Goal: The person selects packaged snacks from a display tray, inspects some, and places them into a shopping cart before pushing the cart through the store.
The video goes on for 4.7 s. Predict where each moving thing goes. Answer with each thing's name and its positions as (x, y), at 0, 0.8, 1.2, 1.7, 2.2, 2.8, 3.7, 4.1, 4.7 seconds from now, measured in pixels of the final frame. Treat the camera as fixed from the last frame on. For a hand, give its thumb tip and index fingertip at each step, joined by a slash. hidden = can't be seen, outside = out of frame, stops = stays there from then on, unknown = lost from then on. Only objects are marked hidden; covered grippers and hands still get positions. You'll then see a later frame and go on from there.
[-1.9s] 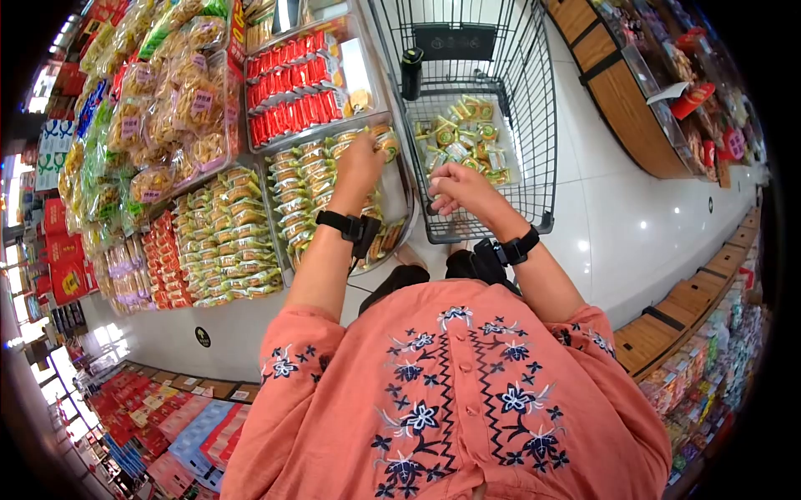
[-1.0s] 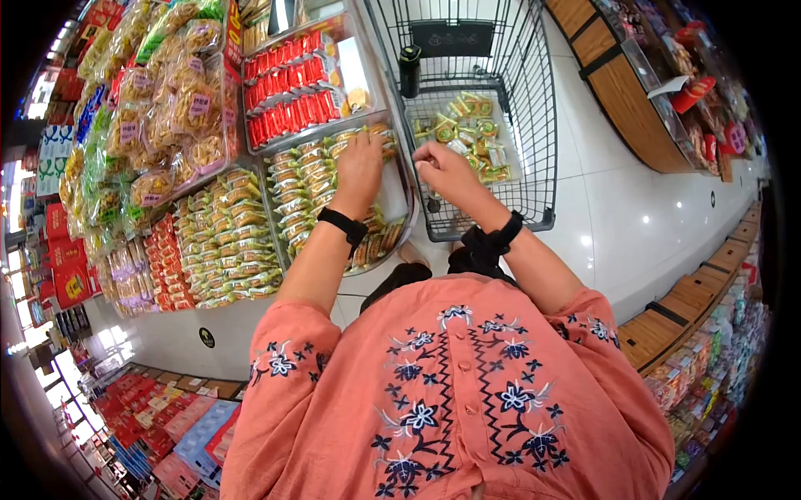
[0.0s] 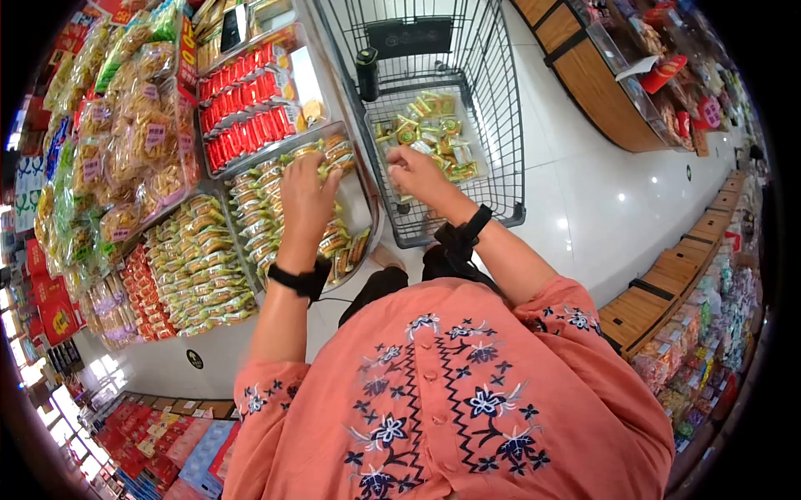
green-yellow wrapped round cake: hidden (455, 150) (452, 151) (425, 128) (384, 175) (358, 217) (347, 175) stops
left hand: (336, 174)/(324, 158) (385, 190)/(375, 182) (398, 186)/(390, 178) (399, 156)/(402, 157) (361, 185)/(369, 179) (347, 224)/(341, 213) (335, 184)/(333, 178) (335, 180)/(335, 173) (343, 184)/(338, 173)
right hand: (393, 170)/(390, 159) (453, 155)/(463, 145) (449, 154)/(462, 144) (441, 115)/(411, 115) (396, 164)/(379, 155) (374, 217)/(371, 206) (390, 204)/(385, 197) (391, 205)/(387, 199) (405, 199)/(401, 199)

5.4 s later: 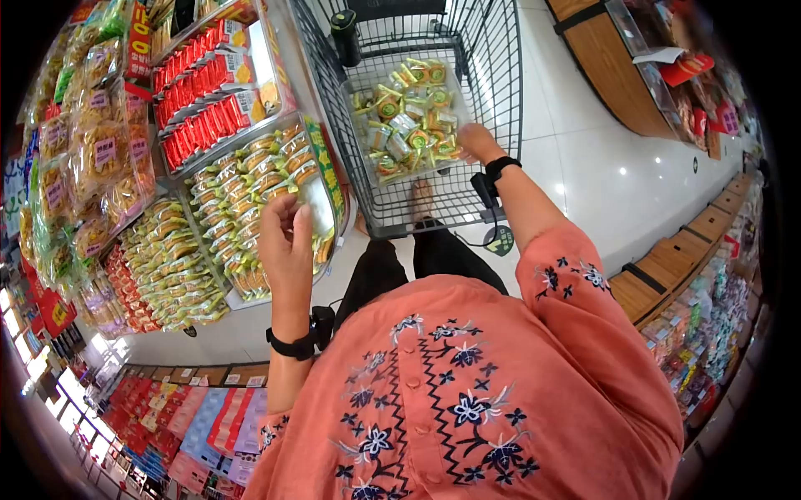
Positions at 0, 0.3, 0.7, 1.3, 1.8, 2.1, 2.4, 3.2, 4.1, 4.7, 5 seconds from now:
green-yellow wrapped round cake: (447, 150) (447, 150) (441, 150) (425, 130) (348, 162) (301, 190) (275, 207) (284, 191) (307, 187) stops
left hand: (305, 209)/(295, 198) (309, 206)/(300, 198) (319, 200)/(310, 193) (339, 192)/(331, 185) (346, 184)/(331, 161) (308, 225)/(284, 207) (235, 234)/(242, 210) (274, 205)/(258, 186) (302, 202)/(292, 185) stops
right hand: (456, 138)/(456, 142) (449, 153)/(454, 148) (441, 159)/(451, 148) (428, 119)/(428, 133) (372, 137)/(352, 156) (315, 167)/(303, 174) (283, 207)/(277, 188) (312, 190)/(312, 174) (328, 184)/(328, 170) (328, 193)/(327, 178) (333, 190)/(333, 175)

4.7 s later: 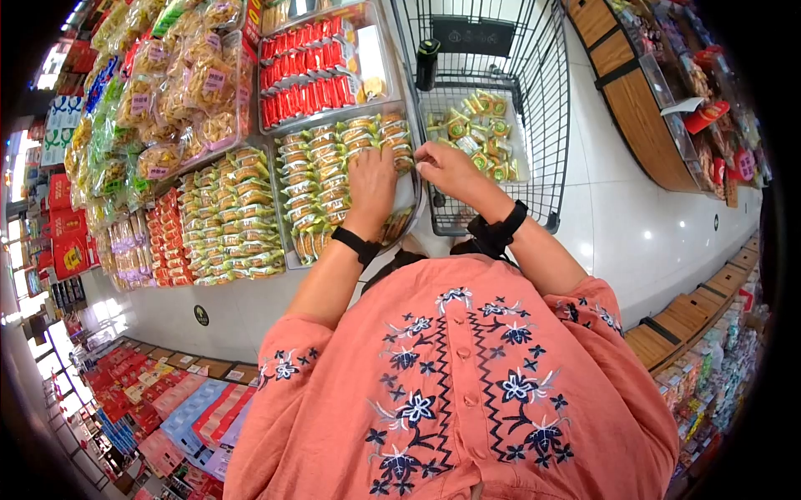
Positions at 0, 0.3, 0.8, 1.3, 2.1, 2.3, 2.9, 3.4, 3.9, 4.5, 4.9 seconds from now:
green-yellow wrapped round cake: hidden hidden hidden (480, 162) (463, 153) (467, 135) (415, 158) (385, 167) (396, 170) (405, 176) (406, 176)
left hand: (391, 172)/(387, 160) (394, 174)/(387, 159) (387, 172)/(385, 177) (458, 190)/(453, 185) (457, 178)/(451, 169) (461, 163)/(452, 133) (402, 158)/(414, 153) (376, 177)/(364, 152) (390, 186)/(380, 172) (395, 185)/(395, 175) (394, 182)/(399, 174)
right hand: (421, 166)/(420, 156) (427, 164)/(426, 154) (505, 126)/(503, 130) (481, 165)/(479, 165) (472, 156)/(475, 164) (481, 142)/(482, 151) (442, 139)/(436, 134) (398, 169)/(395, 158) (424, 162)/(420, 151) (426, 167)/(423, 158) (426, 167)/(422, 160)

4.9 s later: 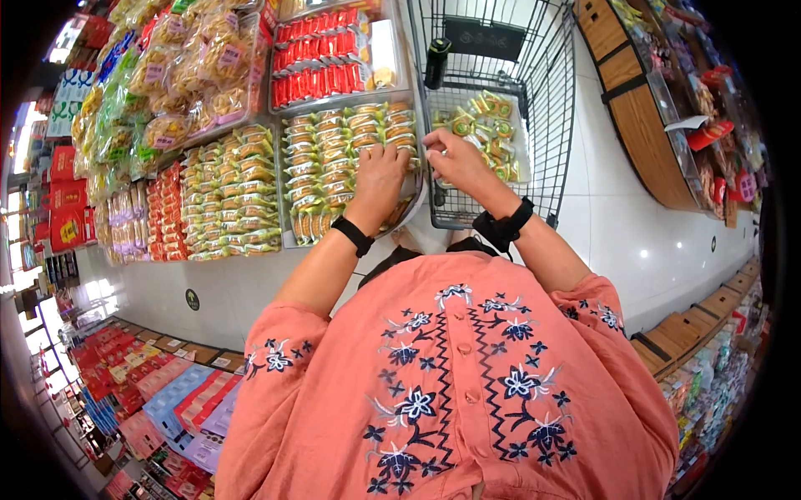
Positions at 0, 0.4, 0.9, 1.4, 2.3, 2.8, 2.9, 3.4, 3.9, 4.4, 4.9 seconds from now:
green-yellow wrapped round cake: hidden hidden hidden hidden hidden hidden hidden (487, 117) (491, 100) (461, 121) (405, 143)
left hand: (397, 167)/(402, 159) (396, 172)/(396, 157) (409, 161)/(399, 142) (438, 142)/(434, 144) (456, 153)/(450, 152) (464, 165)/(457, 163) (468, 163)/(460, 162) (470, 169)/(462, 164) (463, 139)/(457, 136) (456, 129)/(451, 126) (379, 139)/(366, 124)
right hand: (429, 153)/(426, 146) (460, 144)/(456, 136) (496, 134)/(492, 133) (492, 119)/(491, 121) (481, 110)/(483, 115) (490, 112)/(487, 111) (494, 113)/(492, 113) (483, 113)/(485, 116) (509, 94)/(508, 98) (488, 105)/(481, 111) (418, 143)/(413, 133)

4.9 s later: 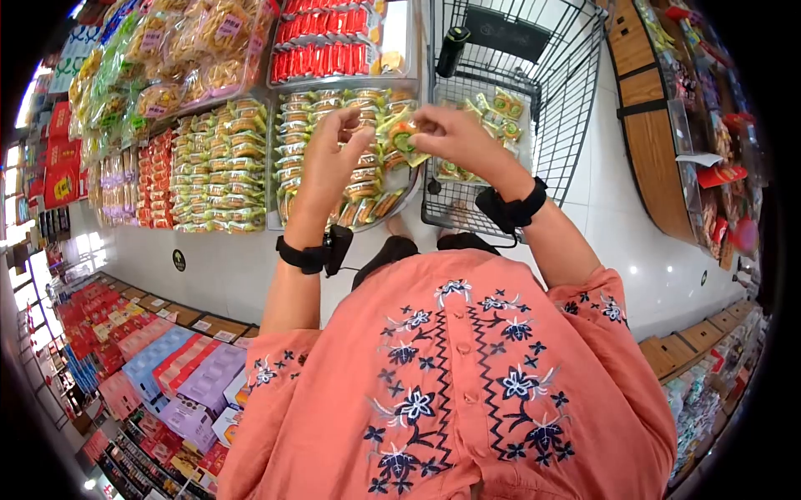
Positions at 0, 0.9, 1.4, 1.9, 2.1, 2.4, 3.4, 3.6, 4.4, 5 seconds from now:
green-yellow wrapped round cake: (402, 139) (388, 164) (394, 168) (396, 170) (396, 170) (396, 170) (396, 170) (396, 170) (396, 170) hidden
green-yellow wrapped round cake: hidden hidden hidden hidden hidden (518, 101) (502, 101) (500, 104) (453, 120) (376, 198)
left hand: (373, 133)/(362, 114) (386, 174)/(380, 162) (383, 179)/(380, 166) (385, 185)/(381, 166) (385, 182)/(383, 163) (389, 184)/(382, 165) (387, 179)/(381, 172) (390, 176)/(385, 170) (345, 171)/(341, 164) (365, 207)/(361, 199)
right hand: (415, 142)/(412, 129) (401, 163)/(398, 163) (409, 157)/(403, 149) (429, 156)/(425, 149) (436, 154)/(434, 147) (474, 142)/(470, 138) (500, 107)/(506, 101) (495, 110)/(503, 106) (470, 122)/(461, 109) (402, 179)/(385, 172)

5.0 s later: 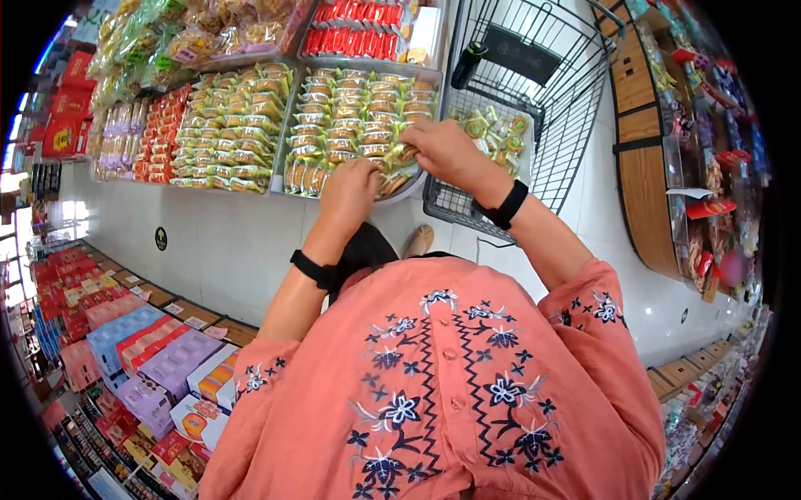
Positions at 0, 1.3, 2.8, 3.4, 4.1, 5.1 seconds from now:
left hand: (378, 174)/(375, 167) (396, 164)/(388, 152) (397, 168)/(399, 158) (389, 182)/(399, 174) (385, 190)/(394, 183) (375, 190)/(383, 181)
right hand: (420, 151)/(406, 140) (412, 156)/(404, 151) (426, 158)/(423, 155) (413, 161)/(410, 151) (411, 159)/(408, 158) (405, 160)/(406, 159)

